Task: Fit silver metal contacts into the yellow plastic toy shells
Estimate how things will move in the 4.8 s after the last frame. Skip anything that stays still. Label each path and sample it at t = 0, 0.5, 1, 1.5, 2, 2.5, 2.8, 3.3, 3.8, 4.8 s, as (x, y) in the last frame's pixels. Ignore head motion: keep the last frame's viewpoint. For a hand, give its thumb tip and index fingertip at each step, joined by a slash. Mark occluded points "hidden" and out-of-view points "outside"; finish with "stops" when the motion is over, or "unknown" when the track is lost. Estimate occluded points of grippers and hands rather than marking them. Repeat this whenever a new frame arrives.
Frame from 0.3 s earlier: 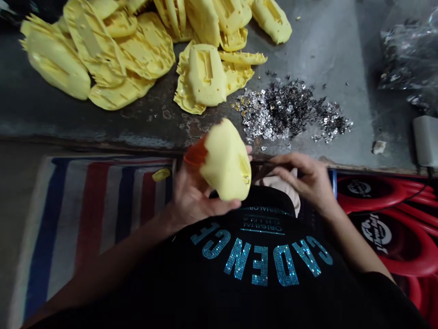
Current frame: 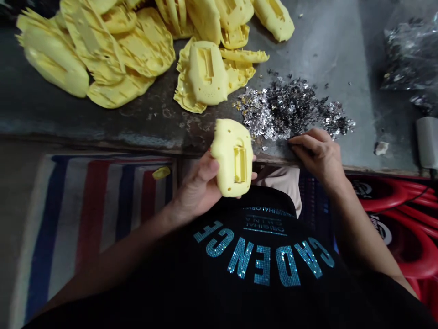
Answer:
yellow plastic toy shell: (233, 158) (260, 174) (263, 179) (266, 177) (267, 176) (266, 175) (267, 179) (274, 180) (260, 171) (261, 175)
left hand: (218, 156)/(243, 140) (246, 163)/(273, 154) (249, 160)/(285, 161) (252, 161)/(280, 161) (256, 164)/(280, 158) (247, 160)/(280, 157) (252, 167)/(281, 157) (271, 196)/(276, 170) (251, 180)/(249, 164) (244, 164)/(268, 153)
right hand: (294, 144)/(289, 145) (280, 172)/(276, 171) (273, 172)/(269, 171) (280, 174)/(275, 176) (283, 175)/(275, 174) (287, 175)/(272, 168) (287, 178)/(272, 173) (275, 182)/(280, 147) (280, 165)/(279, 146) (277, 161)/(276, 165)

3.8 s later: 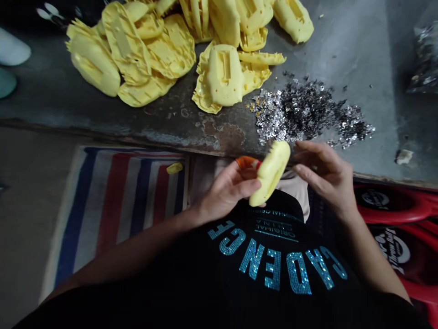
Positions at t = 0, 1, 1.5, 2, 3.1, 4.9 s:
yellow plastic toy shell: (270, 174) (271, 177) (277, 183) (278, 184) (278, 186) hidden
left hand: (261, 182)/(259, 166) (256, 166)/(279, 155) (264, 173)/(281, 160) (268, 176)/(281, 158) (268, 179)/(283, 161) unknown
right hand: (290, 168)/(291, 150) (288, 165)/(287, 168) (292, 170)/(289, 175) (290, 172)/(288, 175) (292, 177)/(286, 156) (239, 93)/(226, 85)

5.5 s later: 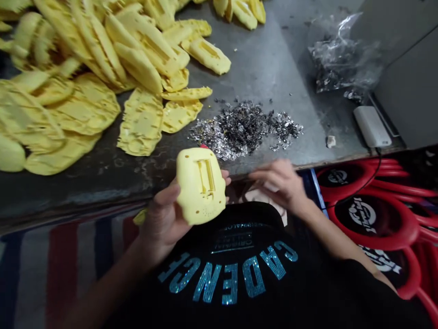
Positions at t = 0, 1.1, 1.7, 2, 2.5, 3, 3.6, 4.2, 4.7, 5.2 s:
yellow plastic toy shell: (201, 186) (213, 190) (217, 199) (206, 210) (212, 212) (213, 212) (219, 215) (204, 231) (168, 194) (180, 195)
small silver metal contact: hidden (278, 161) (255, 174) (241, 176) (243, 181) (243, 181) hidden hidden hidden hidden
left hand: (174, 180)/(209, 160) (204, 174)/(236, 174) (219, 179)/(251, 173) (214, 185)/(247, 174) (222, 186)/(254, 174) (219, 184)/(257, 176) (232, 212)/(245, 190) (211, 248)/(213, 192) (184, 200)/(196, 165) (185, 190)/(190, 161)
right hand: (254, 183)/(246, 176) (283, 162)/(278, 159) (260, 177)/(256, 176) (248, 181)/(241, 181) (252, 186)/(236, 189) (255, 185)/(239, 183) (250, 192)/(245, 183) (223, 210)/(224, 202) (247, 155)/(248, 158) (247, 161)/(251, 164)

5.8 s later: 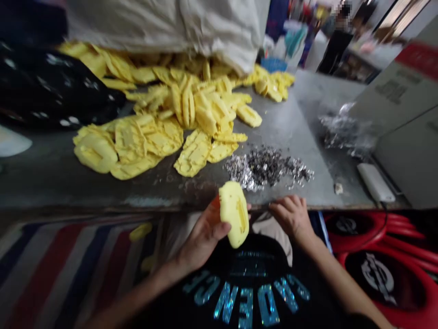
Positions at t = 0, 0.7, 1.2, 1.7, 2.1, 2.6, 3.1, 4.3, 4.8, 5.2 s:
yellow plastic toy shell: (234, 214) (239, 210) (239, 211) (240, 212) (244, 216) (248, 226) (247, 230) (251, 231) stops
small silver metal contact: hidden hidden hidden hidden (272, 217) (259, 215) (256, 222) (256, 218) (254, 217) hidden
left hand: (230, 223)/(236, 195) (240, 219)/(243, 198) (240, 220)/(243, 199) (239, 223)/(241, 199) (236, 214)/(249, 204) (235, 213)/(262, 212) (234, 220)/(261, 208) (240, 222)/(260, 205) (237, 221)/(257, 206) (248, 231)/(253, 213)
right hand: (271, 209)/(269, 210) (271, 211)/(272, 210) (271, 209)/(269, 206) (272, 211)/(274, 211) (273, 219)/(275, 219) (261, 217)/(257, 215) (261, 224)/(260, 225) (261, 219)/(263, 219) (261, 226)/(252, 225) (255, 226)/(251, 203)

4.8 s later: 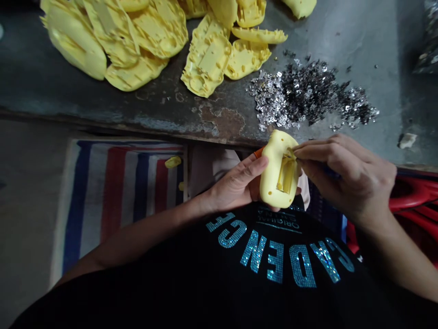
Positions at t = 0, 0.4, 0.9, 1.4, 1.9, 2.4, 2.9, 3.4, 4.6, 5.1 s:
yellow plastic toy shell: (279, 169) (285, 169) (288, 164) (283, 154) (269, 139) (275, 141) (270, 145) (273, 155) (274, 163) (271, 159)
left hand: (269, 154)/(289, 145) (280, 169)/(283, 151) (269, 176)/(266, 164) (268, 160)/(275, 145) (251, 140)/(268, 135) (259, 140)/(271, 132) (258, 142)/(268, 135) (259, 140)/(285, 147) (267, 149)/(288, 148) (270, 172)/(275, 151)
right hand: (296, 166)/(286, 163) (288, 165)/(287, 137) (287, 165)/(293, 137) (316, 154)/(314, 144) (314, 126)/(309, 127) (318, 143)/(314, 142) (310, 141)/(305, 135) (304, 148)/(305, 147) (302, 157)/(299, 151) (276, 159)/(284, 126)

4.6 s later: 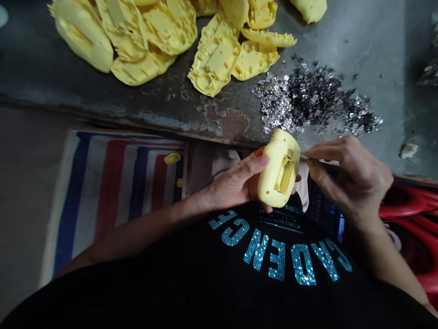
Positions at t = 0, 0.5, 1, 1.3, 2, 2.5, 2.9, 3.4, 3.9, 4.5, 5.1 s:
yellow plastic toy shell: (279, 168) (276, 163) (174, 162) hidden hidden hidden hidden (175, 181) stops
yellow plastic toy shell: (214, 56) (214, 56) (214, 56) (210, 66) (270, 182) (267, 153) (271, 162) (275, 173) (275, 175) (277, 176) (281, 177)
small silver metal contact: hidden hidden hidden hidden hidden (339, 143) (334, 143) (301, 149) (297, 154) (299, 155) hidden
left hand: (273, 154)/(291, 152) (274, 176)/(279, 155) (163, 166)/(182, 153) unknown
right hand: (306, 162)/(303, 156) (279, 163)/(289, 130) (232, 116)/(217, 98) (222, 68)/(220, 74) (303, 177)/(295, 158) (341, 144)/(338, 143) (336, 149)/(335, 149) (302, 155)/(303, 152) (302, 163)/(295, 155) (304, 168)/(292, 158) (297, 164)/(295, 149)

